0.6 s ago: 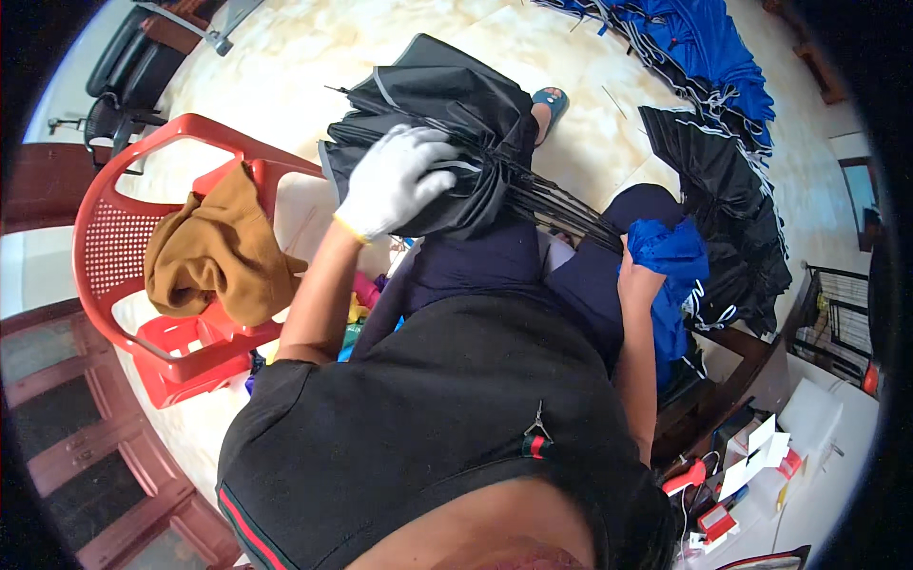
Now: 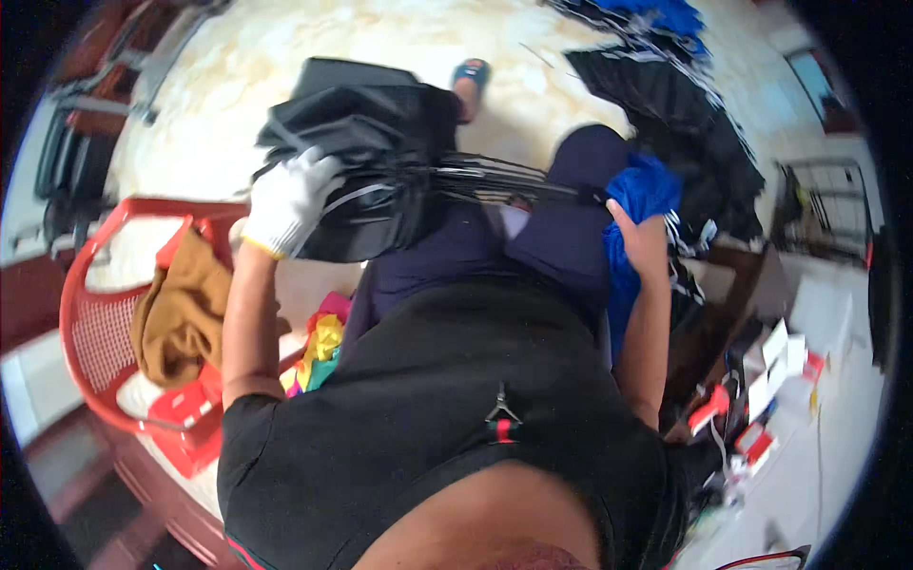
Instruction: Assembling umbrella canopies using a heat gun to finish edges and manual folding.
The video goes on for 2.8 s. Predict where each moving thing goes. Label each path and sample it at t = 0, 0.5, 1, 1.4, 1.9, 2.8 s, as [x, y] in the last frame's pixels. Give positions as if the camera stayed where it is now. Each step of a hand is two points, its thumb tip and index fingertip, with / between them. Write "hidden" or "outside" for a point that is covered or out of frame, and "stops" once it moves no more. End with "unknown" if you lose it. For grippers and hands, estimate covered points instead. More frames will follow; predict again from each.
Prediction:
black umbrella with exposed frame: [388, 168] [448, 163] [419, 165] [387, 167] [447, 178] [731, 492]
blue canopy fabric: [642, 207] [672, 224] [662, 213] [652, 203] [692, 232] hidden
left hand: [334, 178]/[330, 167] [426, 166]/[421, 156] [321, 145]/[326, 119] [368, 184]/[369, 167] [457, 180]/[451, 172] [700, 396]/[721, 380]
right hand: [622, 202]/[639, 193] [688, 208]/[693, 225] [667, 208]/[673, 223] [661, 204]/[665, 215] [702, 181]/[706, 188] unknown

